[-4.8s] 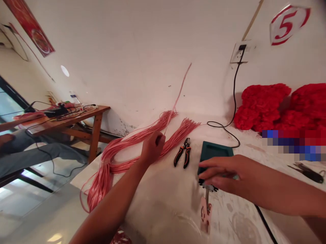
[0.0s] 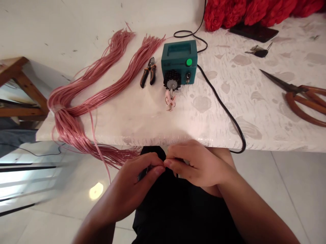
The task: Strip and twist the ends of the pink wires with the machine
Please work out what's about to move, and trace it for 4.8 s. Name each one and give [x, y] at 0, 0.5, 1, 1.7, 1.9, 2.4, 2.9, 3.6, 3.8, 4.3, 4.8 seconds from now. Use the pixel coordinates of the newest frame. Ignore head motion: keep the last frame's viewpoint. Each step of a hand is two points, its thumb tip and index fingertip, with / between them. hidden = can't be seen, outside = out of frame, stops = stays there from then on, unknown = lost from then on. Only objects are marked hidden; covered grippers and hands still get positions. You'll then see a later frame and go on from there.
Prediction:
single pink wire: [163, 160] [158, 166] [155, 189] [169, 190] [170, 188] hidden hidden hidden hidden [171, 179] [160, 206]
left hand: [159, 167]/[163, 172] [152, 169]/[155, 178] [150, 193]/[156, 203] [165, 197]/[168, 203] [166, 197]/[169, 201] [161, 192]/[164, 193] [162, 192]/[165, 195] [162, 191]/[161, 197] [161, 193]/[160, 203] [165, 195]/[164, 203] [166, 190]/[167, 195]
right hand: [166, 163]/[176, 171] [164, 162]/[174, 169] [156, 194]/[169, 206] [172, 192]/[180, 203] [173, 192]/[180, 202] [171, 188]/[180, 196] [171, 189]/[178, 196] [168, 187]/[173, 192] [168, 190]/[172, 191] [173, 190]/[177, 194] [175, 189]/[176, 196]

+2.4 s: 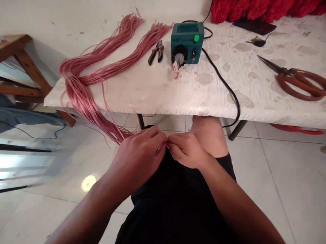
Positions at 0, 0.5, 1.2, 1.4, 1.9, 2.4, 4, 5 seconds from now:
single pink wire: hidden hidden hidden hidden [170, 136] [159, 155] [152, 142] [171, 139]
left hand: [161, 143]/[164, 147] [162, 146]/[164, 151] [162, 145]/[161, 151] [161, 146]/[160, 153] [164, 147]/[164, 151] [165, 143]/[166, 145] unknown
right hand: [170, 144]/[178, 151] [169, 145]/[175, 152] [167, 145]/[171, 152] [166, 146]/[170, 152] [171, 145]/[175, 152] [173, 143]/[174, 152] [183, 121]/[178, 138] [175, 139]/[175, 145]

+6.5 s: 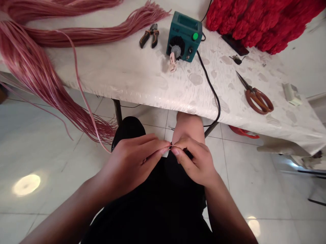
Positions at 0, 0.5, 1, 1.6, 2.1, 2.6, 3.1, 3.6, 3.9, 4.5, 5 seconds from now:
single pink wire: [171, 146] [172, 151] [171, 161] [170, 165] [173, 170] [173, 164] [172, 166] [172, 161] [171, 160] [163, 129] [116, 47]
left hand: [164, 150]/[172, 150] [165, 154]/[169, 159] [165, 159]/[161, 173] [166, 165]/[150, 178] [167, 168]/[158, 181] [168, 165]/[156, 181] [166, 165]/[160, 179] [167, 160]/[163, 172] [164, 159]/[164, 171] [157, 124]/[149, 142] [160, 14]/[153, 32]
right hand: [174, 150]/[174, 156] [175, 152]/[178, 157] [175, 159]/[181, 171] [172, 163]/[176, 173] [174, 167]/[177, 178] [175, 163]/[177, 174] [175, 164]/[177, 174] [174, 158]/[177, 170] [174, 158]/[176, 169] [174, 128]/[174, 138] [196, 22]/[194, 27]

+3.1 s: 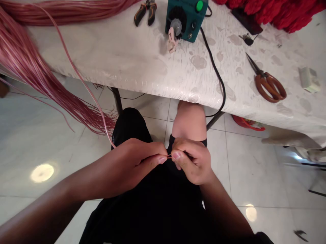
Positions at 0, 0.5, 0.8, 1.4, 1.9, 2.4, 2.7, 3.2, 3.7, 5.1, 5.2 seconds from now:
single pink wire: [169, 157] [169, 151] [167, 151] [159, 117] [99, 17] [108, 25] [109, 30] [111, 33] [116, 26] [118, 23] [119, 24]
left hand: [163, 156]/[156, 170] [164, 151]/[160, 163] [160, 149]/[161, 162] [152, 111]/[144, 132] outside outside/[139, 13] [148, 10]/[139, 20] [154, 13]/[148, 25] [156, 6]/[149, 20] stops
right hand: [172, 155]/[174, 166] [171, 149]/[175, 161] [171, 148]/[173, 160] [170, 116]/[172, 128] outside [186, 10]/[185, 6] [187, 4]/[186, 7] stops

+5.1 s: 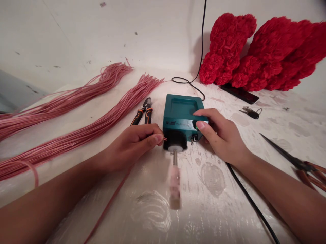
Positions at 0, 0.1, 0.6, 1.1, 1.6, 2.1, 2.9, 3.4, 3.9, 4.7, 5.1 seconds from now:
single pink wire: [113, 197] [114, 197] [113, 198] [110, 201] [103, 215] [150, 243] hidden hidden hidden hidden hidden
right hand: [197, 124]/[194, 118] [197, 124]/[194, 118] [197, 124]/[194, 118] [197, 124]/[194, 118] [196, 124]/[194, 117] [214, 123]/[204, 118] outside outside outside unknown

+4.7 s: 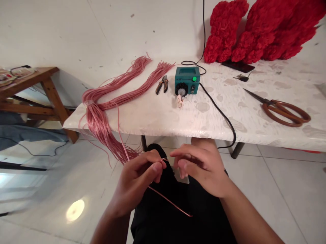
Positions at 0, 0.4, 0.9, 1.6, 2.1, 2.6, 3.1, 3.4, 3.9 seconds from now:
single pink wire: [162, 195] [167, 194] [169, 186] [170, 173] [170, 175] [166, 190] [163, 186] [164, 171] [166, 118]
left hand: [159, 165]/[162, 173] [164, 166]/[166, 174] [167, 166]/[168, 164] [174, 169]/[177, 170] [168, 168]/[171, 168] [170, 173]/[167, 184] [168, 168]/[163, 183] [166, 155]/[164, 165] [163, 121]/[164, 124]
right hand: [177, 164]/[169, 159] [170, 171]/[167, 167] [174, 166]/[170, 169] [174, 165]/[175, 171] [172, 171]/[174, 176] [173, 174]/[173, 180] [174, 168]/[173, 173] [172, 156]/[170, 158] [185, 99]/[176, 95]

